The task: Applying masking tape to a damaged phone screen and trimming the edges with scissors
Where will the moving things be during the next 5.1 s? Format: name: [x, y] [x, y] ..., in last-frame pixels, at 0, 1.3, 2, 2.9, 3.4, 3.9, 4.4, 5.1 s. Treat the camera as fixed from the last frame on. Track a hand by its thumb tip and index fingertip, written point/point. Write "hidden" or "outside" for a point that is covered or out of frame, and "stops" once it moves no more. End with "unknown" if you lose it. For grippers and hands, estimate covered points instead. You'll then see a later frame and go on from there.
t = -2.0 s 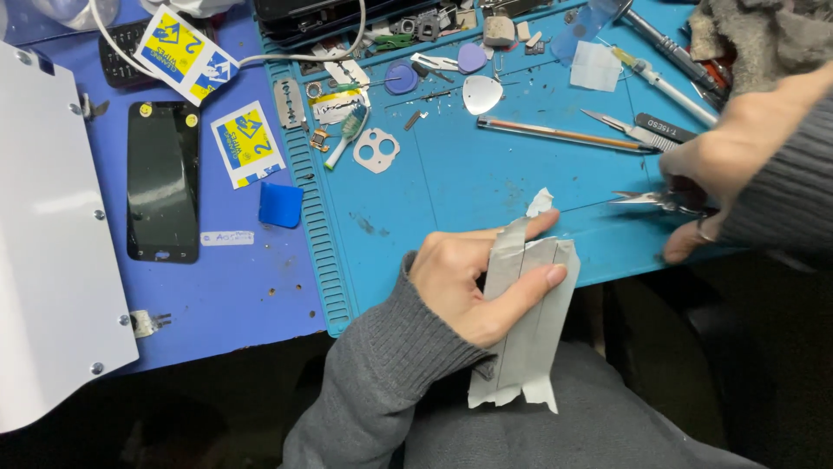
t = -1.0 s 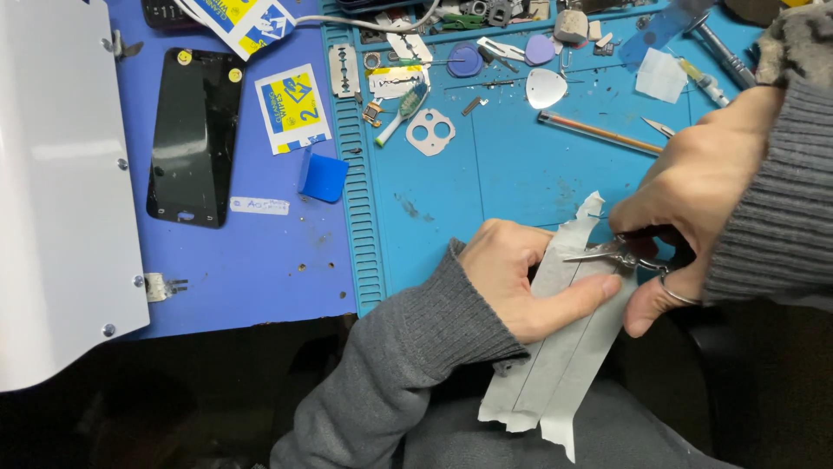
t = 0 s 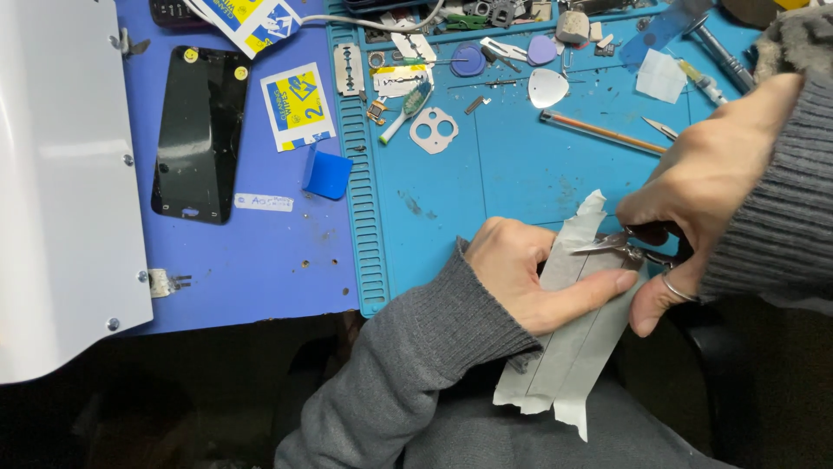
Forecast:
phone screen covered in masking tape: [569, 326] [577, 327] [600, 316] [613, 324] [624, 318] [624, 321] [595, 320] [593, 321]
small metal scissors: [625, 248] [636, 248] [667, 232] [670, 233] [665, 254] [679, 229] [669, 222] [659, 227]
left hand: [627, 279]/[552, 296] [637, 282]/[554, 299] [630, 278]/[601, 291] [656, 291]/[592, 307] [661, 299]/[604, 312] [634, 273]/[642, 220] [618, 276]/[628, 219] [620, 279]/[632, 234]
right hand: [631, 342]/[686, 230] [652, 340]/[691, 249] [675, 309]/[728, 231] [690, 334]/[676, 260] [674, 347]/[734, 248] [666, 315]/[735, 228] [656, 315]/[706, 227] [663, 323]/[707, 237]

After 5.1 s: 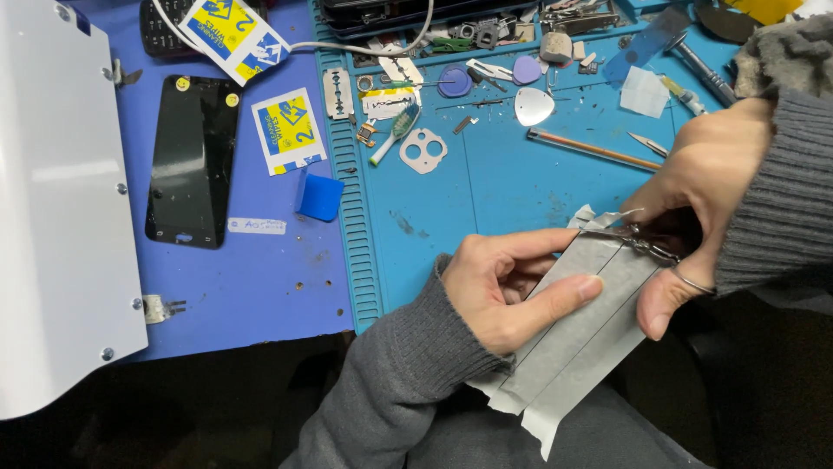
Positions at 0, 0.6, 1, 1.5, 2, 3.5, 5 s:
phone screen covered in masking tape: [573, 332] [571, 334] [572, 336] [570, 335] [568, 333] [562, 349] [470, 261]
small metal scissors: [633, 240] [653, 243] [646, 246] [640, 248] [631, 245] [648, 254] [630, 232]
flat masking tape offcut: [609, 219] [624, 225] [622, 224] [614, 230] [614, 223] [622, 232] [557, 255]
left hand: [595, 288]/[605, 245] [600, 294]/[611, 265] [597, 295]/[611, 264] [596, 296]/[607, 259] [591, 295]/[603, 250] [592, 312]/[602, 284] [562, 257]/[551, 251]
right hand: [644, 333]/[679, 247] [667, 333]/[722, 237] [663, 340]/[636, 272] [653, 353]/[675, 251] [640, 337]/[610, 266] [676, 344]/[659, 254] [629, 213]/[638, 204]

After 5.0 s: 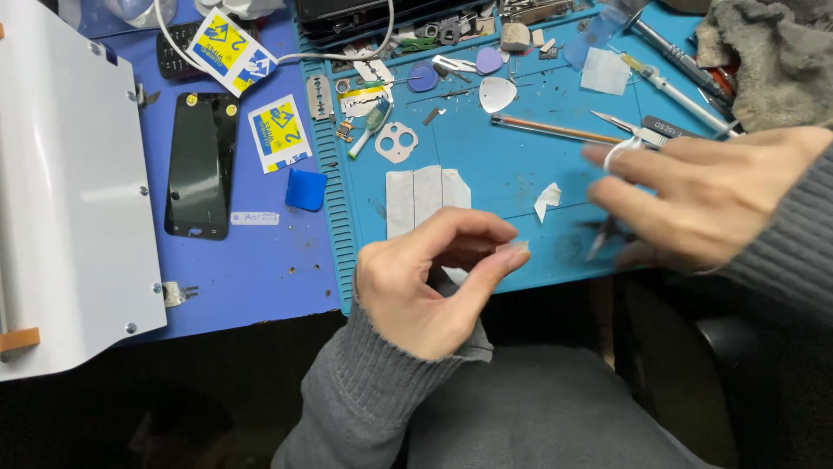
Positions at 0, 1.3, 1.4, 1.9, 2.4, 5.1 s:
small metal scissors: [612, 224] hidden hidden hidden [714, 173] [714, 173]
crumpled masking tape scrap: [548, 199] [548, 199] [549, 209] [567, 222] [557, 285] hidden
flat masking tape offcut: [518, 246] [563, 223] [553, 213] [573, 219] [565, 283] hidden
left hand: [523, 248]/[513, 243] [487, 259]/[482, 200] [491, 265]/[488, 214] [504, 270]/[503, 236] [549, 297]/[557, 288] unknown
right hand: [614, 206]/[626, 197] [563, 220]/[573, 223] [555, 208]/[565, 209] [568, 220]/[579, 220] [568, 291]/[571, 279] outside

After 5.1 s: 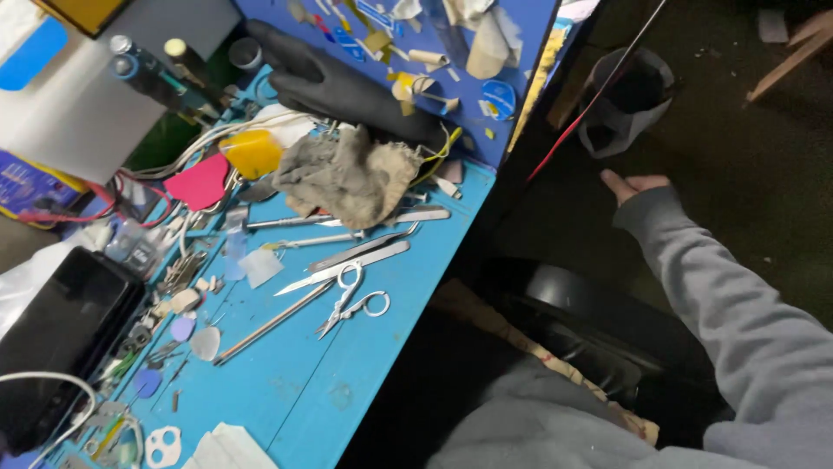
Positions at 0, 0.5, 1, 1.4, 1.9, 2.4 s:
phone screen covered in masking tape: [228, 453] [228, 453] [228, 453] outside outside outside
right hand: [607, 169]/[630, 201] [707, 63]/[713, 67] [585, 194]/[550, 182] [482, 248]/[453, 253] [364, 376]/[340, 380] outside

